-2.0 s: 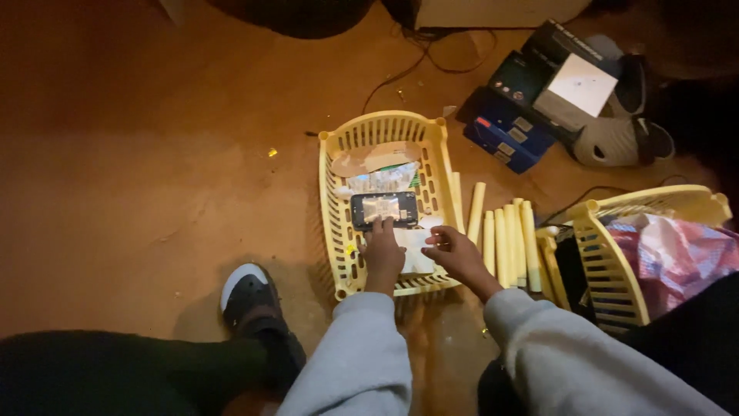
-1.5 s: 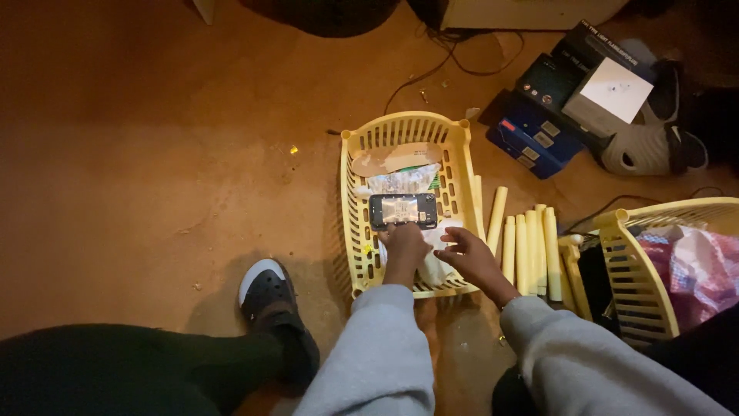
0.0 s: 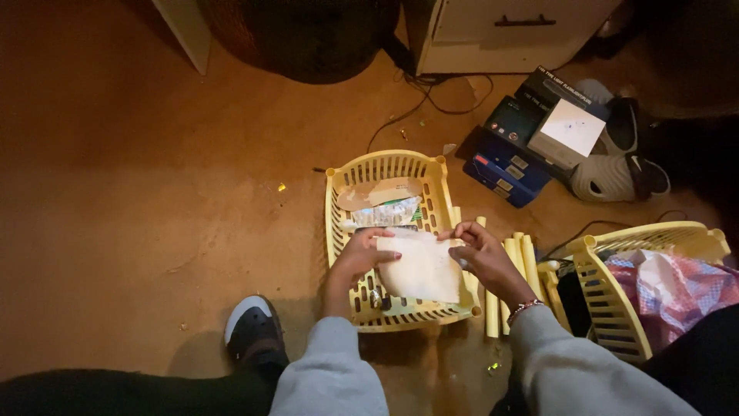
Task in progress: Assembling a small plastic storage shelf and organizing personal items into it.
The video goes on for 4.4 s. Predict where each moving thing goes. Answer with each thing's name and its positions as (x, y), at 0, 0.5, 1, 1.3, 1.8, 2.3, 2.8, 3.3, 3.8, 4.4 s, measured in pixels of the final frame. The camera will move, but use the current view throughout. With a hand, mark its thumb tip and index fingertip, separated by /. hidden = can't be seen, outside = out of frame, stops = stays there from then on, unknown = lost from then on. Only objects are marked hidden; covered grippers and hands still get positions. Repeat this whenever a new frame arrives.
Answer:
white spiral notepad: (419, 267) (430, 262) (422, 241) (431, 249) (433, 231) (413, 239) (410, 249) (413, 242) stops
left hand: (399, 256)/(394, 236) (393, 253)/(399, 254) (399, 236)/(384, 238) (415, 259)/(400, 242) (427, 257)/(412, 242) (388, 224)/(378, 225) (386, 221)/(389, 242) (418, 234)/(366, 200) (415, 245)/(401, 215) (406, 248)/(399, 223)
right hand: (451, 250)/(457, 238) (459, 242)/(457, 227) (448, 250)/(450, 227) (451, 250)/(466, 222) (441, 256)/(445, 218) (438, 243)/(436, 218) (429, 264)/(428, 245) (427, 253)/(427, 241) (425, 261)/(422, 248) (438, 259)/(438, 248)

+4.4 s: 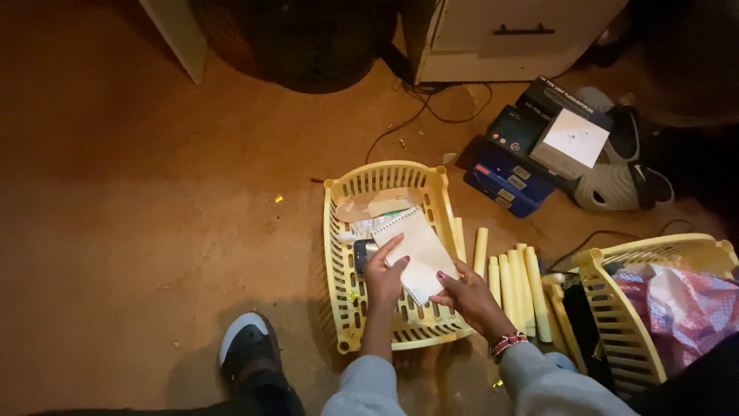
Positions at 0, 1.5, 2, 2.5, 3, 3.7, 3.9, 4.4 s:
white spiral notepad: (417, 254) (431, 228) (476, 196) (565, 146) (569, 126) stops
left hand: (408, 261)/(401, 235) (417, 248)/(410, 247) (411, 245)/(408, 247) (410, 246)/(404, 252) (403, 250)/(401, 256) (407, 250)/(407, 256) (410, 250)/(410, 255) (392, 264)/(391, 264)
right hand: (441, 272)/(440, 260) (448, 260)/(461, 250) (481, 233)/(481, 221) (555, 183)/(557, 175) (565, 155)/(560, 150) (558, 151)/(552, 155) (539, 165)/(535, 163) (434, 228)/(438, 218)

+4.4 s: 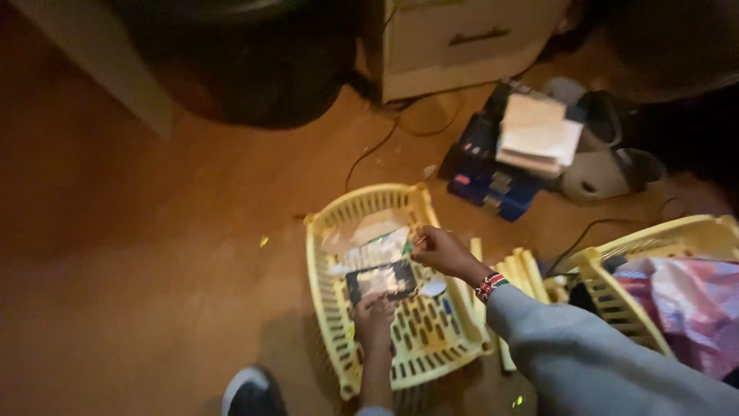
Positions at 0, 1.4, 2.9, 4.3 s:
black phone without back cover: (381, 283) (383, 282) (388, 249) (526, 138)
left hand: (380, 298)/(380, 298) (384, 307)/(378, 305) (365, 249)/(359, 251) (375, 250)/(382, 247)
right hand: (414, 257)/(417, 246) (401, 299)/(396, 266) (430, 266)/(418, 257) (536, 175)/(530, 167)

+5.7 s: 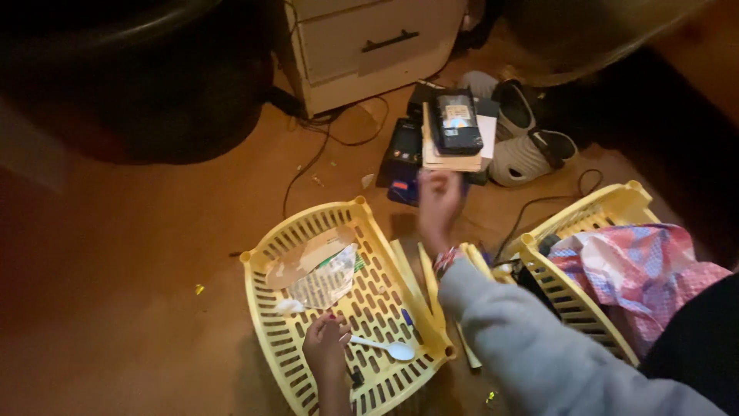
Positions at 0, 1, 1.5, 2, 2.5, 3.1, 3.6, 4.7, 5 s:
white plastic spoon: (385, 346) (365, 339) (351, 325) (338, 300) (301, 290) (273, 293) (267, 298) (286, 275) (299, 266)
broken mirror shard: (323, 281) (323, 281) (323, 281) (323, 281) (323, 281) (326, 270) (326, 271) (349, 247) (351, 235)
left hand: (331, 319)/(330, 315) (322, 329)/(324, 326) (351, 339)/(335, 324) (348, 323)/(361, 325) (320, 317)/(333, 313) (298, 317)/(309, 313) (292, 323)/(305, 318) (311, 297)/(315, 302) (329, 272)/(334, 278)
right hand: (425, 171)/(431, 180) (392, 337)/(392, 331) (370, 307)/(366, 302) (353, 276)/(350, 266) (334, 287)/(352, 253) (321, 294)/(353, 251) (322, 293)/(358, 252) (373, 248)/(372, 245) (377, 238)/(377, 233)

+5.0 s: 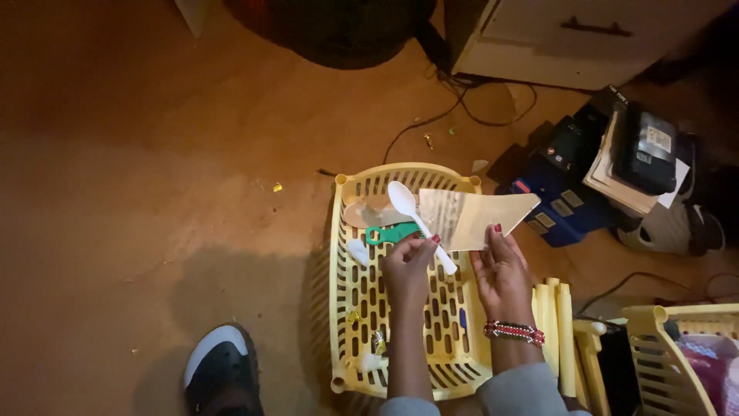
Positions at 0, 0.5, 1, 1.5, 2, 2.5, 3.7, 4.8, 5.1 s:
white plastic spoon: (418, 222) (434, 199) (440, 190) (448, 153) (422, 127) (417, 115) (414, 132) (420, 125) (422, 129)
broken mirror shard: (475, 217) (460, 217) (451, 212) (452, 176) (426, 138) (423, 121) (419, 144) stops
left hand: (435, 242)/(433, 251) (449, 218)/(441, 224) (449, 215)/(422, 209) (433, 205)/(402, 207) (404, 238)/(394, 246) (401, 240)/(394, 243) (399, 249)/(394, 251) (392, 258)/(392, 263) (384, 267)/(382, 271)
right hand: (498, 233)/(497, 228) (478, 235)/(476, 231) (456, 243)/(463, 220) (460, 205)/(464, 191) (437, 157)/(440, 153) (434, 131)/(438, 129) (428, 150)/(432, 152) (439, 117)/(440, 116) (443, 124)/(442, 123)

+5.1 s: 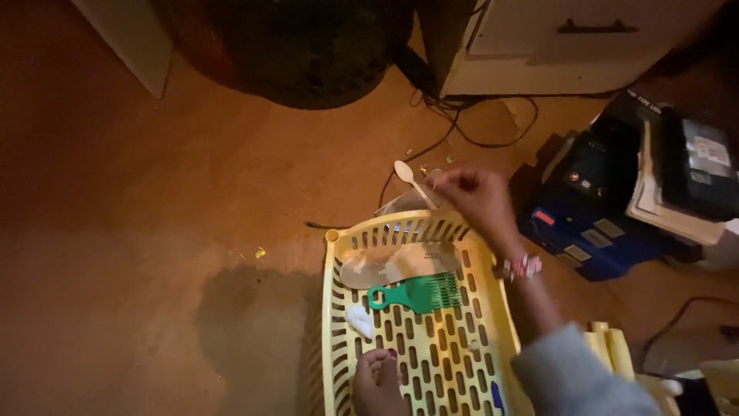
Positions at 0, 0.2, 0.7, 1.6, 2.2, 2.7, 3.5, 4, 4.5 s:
green plastic afro comb: (416, 295) (416, 295) (409, 289) (417, 294) (414, 281) (441, 179) (420, 193) (418, 195) (413, 199)
left hand: (389, 353)/(388, 356) (391, 364)/(387, 362) (412, 356)/(406, 354) (417, 356)/(408, 354) (413, 357)/(406, 354) (412, 357)/(405, 353) (405, 362)/(401, 360) (405, 363)/(399, 362) (382, 355)/(385, 353)
right hand: (437, 185)/(436, 183) (427, 250)/(424, 248) (424, 316)/(423, 270) (424, 317)/(450, 279) (447, 292)/(445, 288) (467, 182)/(464, 172) (459, 206)/(453, 205) (455, 204)/(450, 191) (439, 189)/(439, 187)

